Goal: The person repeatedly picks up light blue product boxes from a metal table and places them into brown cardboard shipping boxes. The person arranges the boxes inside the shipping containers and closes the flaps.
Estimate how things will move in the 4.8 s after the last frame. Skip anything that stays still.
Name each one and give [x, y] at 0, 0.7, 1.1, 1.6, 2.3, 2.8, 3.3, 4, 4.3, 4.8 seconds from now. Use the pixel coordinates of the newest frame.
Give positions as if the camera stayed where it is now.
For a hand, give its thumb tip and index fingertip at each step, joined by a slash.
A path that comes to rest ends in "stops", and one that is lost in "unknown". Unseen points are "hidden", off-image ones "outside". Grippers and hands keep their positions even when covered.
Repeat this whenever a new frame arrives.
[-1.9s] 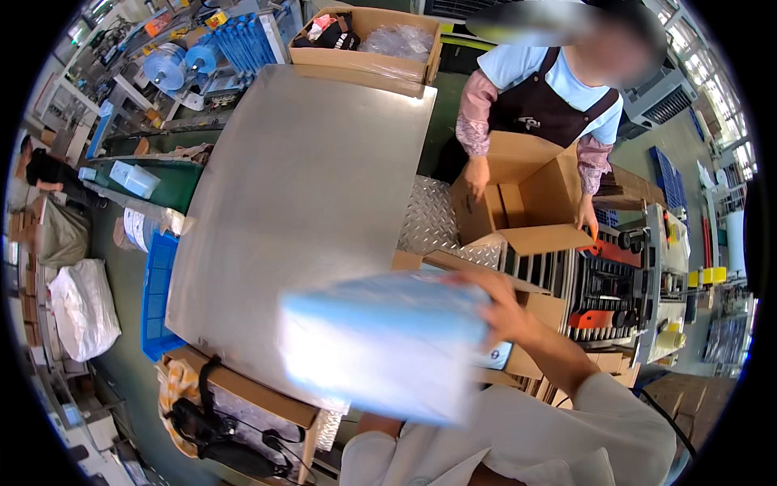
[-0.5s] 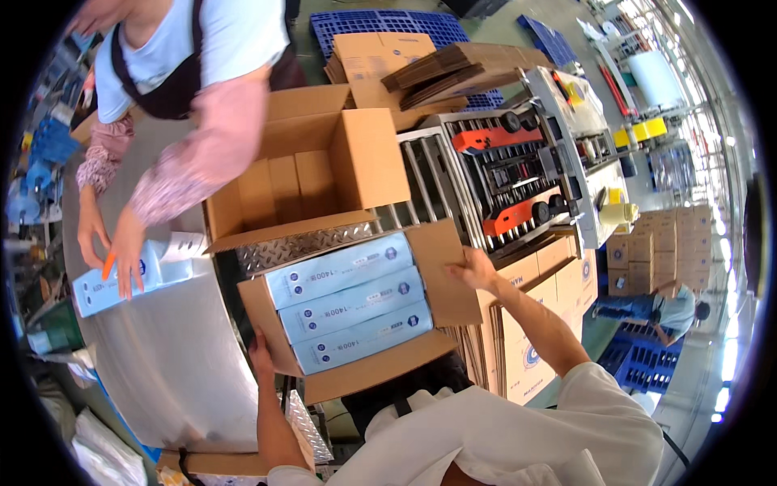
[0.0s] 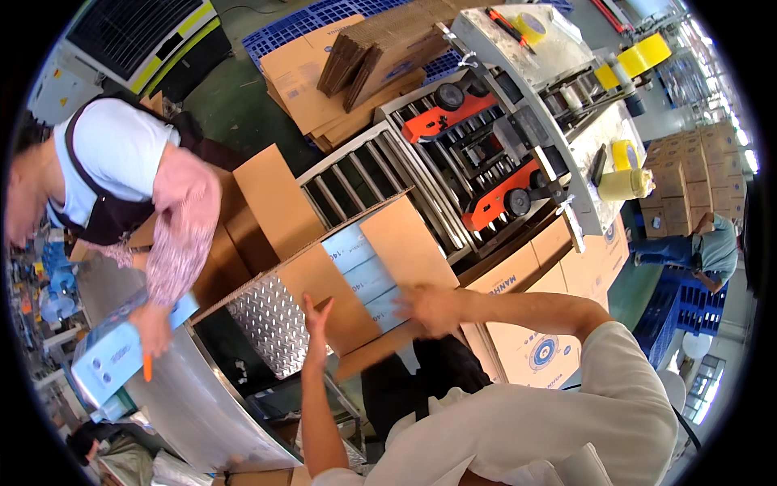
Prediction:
brown cardboard shipping box: [364, 282] [382, 266] [405, 245] [471, 170] [520, 174] [520, 174] hidden hidden hidden hidden
brown cardboard shipping box: [552, 326] [552, 326] [552, 326] [552, 326] [552, 323] [538, 342] [348, 455] [295, 354] [268, 359] [297, 343]
left hand: [322, 314]/[326, 297] [297, 308]/[276, 299] [320, 321]/[328, 300] [338, 196]/[329, 197] [355, 322]/[355, 323] [363, 354]/[364, 340] [262, 400]/[248, 385] [256, 404]/[254, 398] [215, 400]/[217, 399] [271, 364]/[270, 343]
right hand: [416, 332]/[399, 302] [393, 295]/[380, 266] [396, 270]/[373, 252] [438, 180]/[433, 156] [481, 331]/[507, 312] [459, 378]/[464, 362] outside/[438, 482] [320, 309]/[323, 268] [331, 319]/[318, 278] [354, 385]/[345, 357]

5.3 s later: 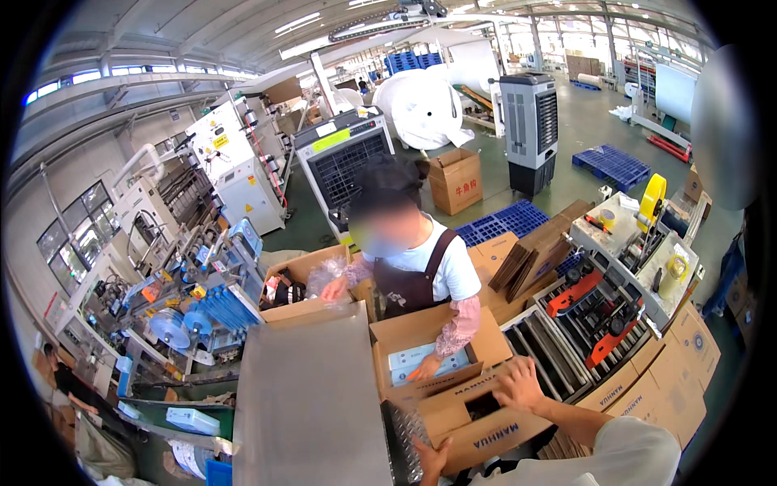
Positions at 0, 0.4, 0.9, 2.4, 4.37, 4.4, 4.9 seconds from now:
brown cardboard shipping box: [476, 420] [459, 431] [490, 428] [451, 450] [483, 412] [483, 412] [443, 442]
left hand: [452, 437]/[416, 435] [405, 449]/[388, 443] [409, 458]/[411, 460] [399, 467]/[371, 456] [416, 457]/[392, 444] [416, 458]/[393, 445] [421, 460]/[399, 448]
right hand: [499, 398]/[500, 377] [527, 392]/[532, 388] [565, 412]/[570, 398] [510, 436]/[513, 420] [542, 411]/[546, 412] [540, 412]/[545, 412] [371, 458]/[371, 457]

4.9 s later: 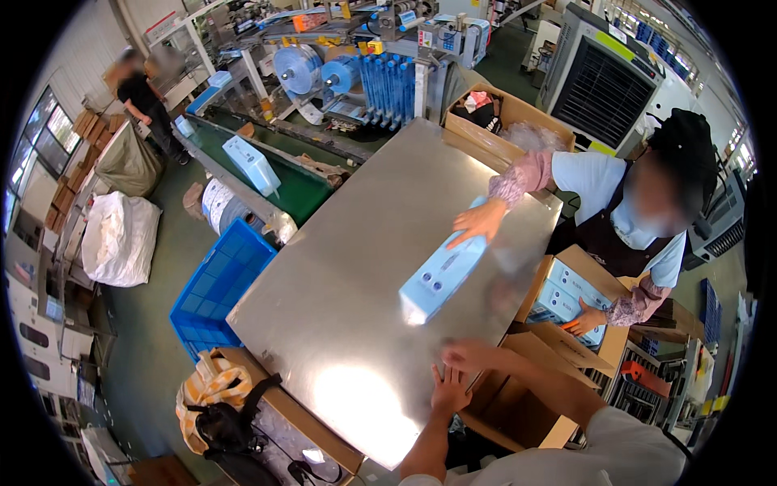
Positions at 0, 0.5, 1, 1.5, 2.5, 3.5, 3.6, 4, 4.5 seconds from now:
light blue product box: [251, 164] [315, 201] [422, 289] [489, 366] [499, 412] stops
light blue product box: [185, 125] [185, 125] [185, 125] [185, 125] [358, 227] [510, 371] [524, 381] [500, 383] [509, 393]
light blue product box: hidden hidden hidden hidden [301, 182] [301, 182] [301, 182] [301, 182] [350, 228]
right hand: [448, 365]/[447, 361] [355, 253]/[352, 220] [460, 332]/[448, 287] [520, 402]/[529, 366] [407, 265]/[401, 237] [530, 408]/[538, 373] [538, 419]/[548, 390] [510, 400]/[500, 387] [390, 263]/[380, 230]

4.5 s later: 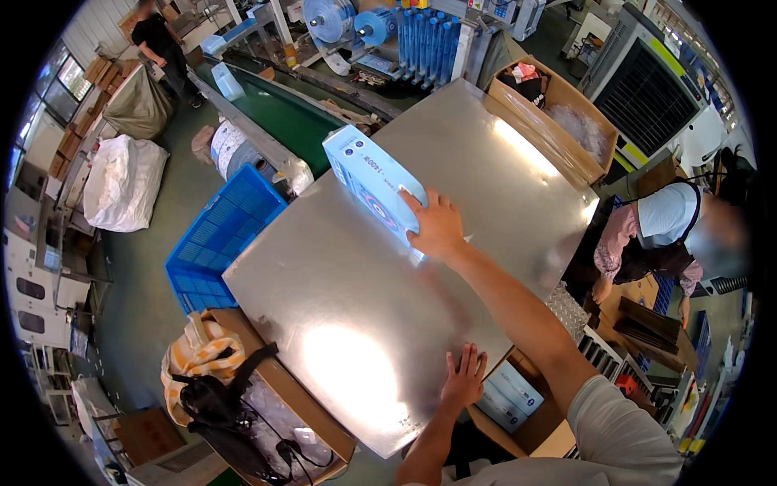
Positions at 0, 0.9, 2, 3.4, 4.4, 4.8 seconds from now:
light blue product box: [376, 188] [524, 386] [519, 372] [519, 372] [519, 372] hidden
light blue product box: [227, 81] [227, 81] [227, 81] [227, 81] [378, 330] [379, 335]
light blue product box: hidden [251, 93] [251, 93] [251, 93] [382, 183] [383, 276]
left hand: [479, 383]/[482, 354] [472, 390]/[474, 360] [478, 376]/[474, 353] [277, 414]/[267, 411] [413, 345]/[383, 323] [420, 363]/[394, 343]
right hand: [414, 235]/[408, 195] [535, 418]/[553, 397] [497, 357]/[490, 350] [426, 434]/[422, 413] [421, 242]/[428, 201] [427, 331]/[428, 286]

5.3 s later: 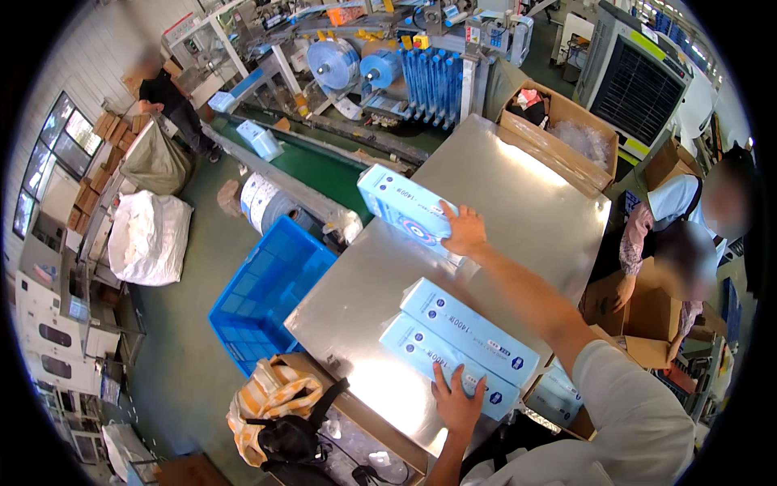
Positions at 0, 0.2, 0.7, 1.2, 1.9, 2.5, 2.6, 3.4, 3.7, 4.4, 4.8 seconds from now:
brown cardboard shipping box: [561, 395] [561, 395] [561, 395] [561, 395] [561, 395] [561, 395] [561, 395] [561, 395] [575, 401] [622, 404] [643, 390]
light blue product box: [447, 367] [451, 364] [449, 359] [453, 376] [548, 402] [547, 408] [540, 414] [476, 434] [476, 434] [476, 434] hidden
light blue product box: [471, 330] [471, 330] [470, 329] [498, 328] [593, 383] [594, 386] [594, 386] [589, 405] [493, 403] stops
light blue product box: [410, 211] [445, 269] [473, 308] [576, 329] [637, 368] [623, 360] [619, 361] [588, 379] [581, 375] [605, 382] [605, 382]
left hand: [482, 382]/[458, 369] [483, 379]/[443, 370] [449, 365]/[423, 359] [504, 427]/[468, 409] [574, 412]/[554, 407] [550, 402]/[536, 378] [531, 406]/[520, 386] [544, 416]/[557, 402] [541, 386]/[548, 364] [569, 410]/[567, 400] [597, 397]/[591, 379]
right hand: [443, 247]/[445, 205] [502, 303]/[498, 256] [471, 288]/[469, 281] [567, 331]/[542, 310] [619, 377]/[613, 352] [600, 378]/[609, 347] [608, 383]/[620, 355] [577, 391]/[574, 371] [602, 398]/[609, 386] [625, 440]/[625, 430] [633, 412]/[644, 388]

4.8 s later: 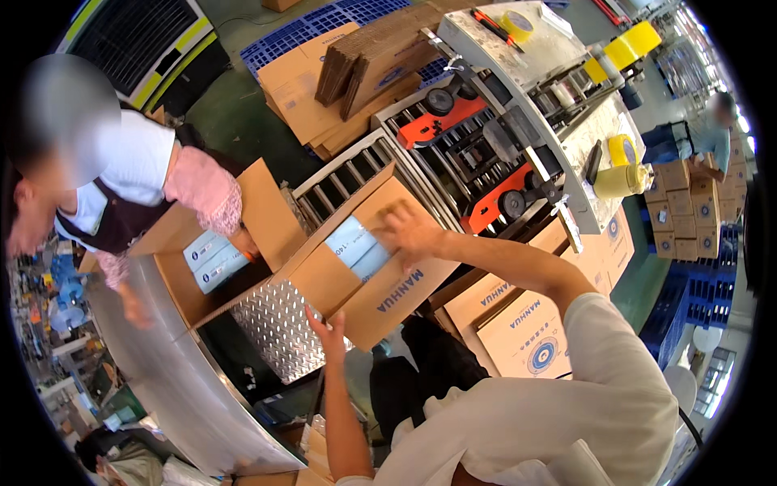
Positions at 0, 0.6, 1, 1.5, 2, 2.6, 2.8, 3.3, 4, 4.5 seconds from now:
brown cardboard shipping box: [362, 258] [386, 248] [427, 183] [471, 164] [471, 164] [471, 164] [471, 164] hidden hidden hidden
brown cardboard shipping box: [546, 322] [546, 322] [546, 322] [546, 322] [544, 330] outside outside [281, 473] [274, 462] [270, 428]
left hand: [333, 311]/[312, 299] [314, 305]/[306, 304] [344, 239]/[336, 241] [374, 217]/[384, 221] [337, 375]/[336, 371] [334, 381]/[316, 361] [267, 408]/[259, 398] [269, 431]/[252, 412] [229, 395]/[227, 375] [247, 357]/[253, 350]
right hand: [405, 263]/[378, 233] [397, 277]/[378, 247] [430, 212]/[416, 187] [465, 274]/[467, 251] [459, 366]/[474, 334] outside outside [294, 341]/[309, 283] [329, 346]/[318, 322] [354, 389]/[350, 363]

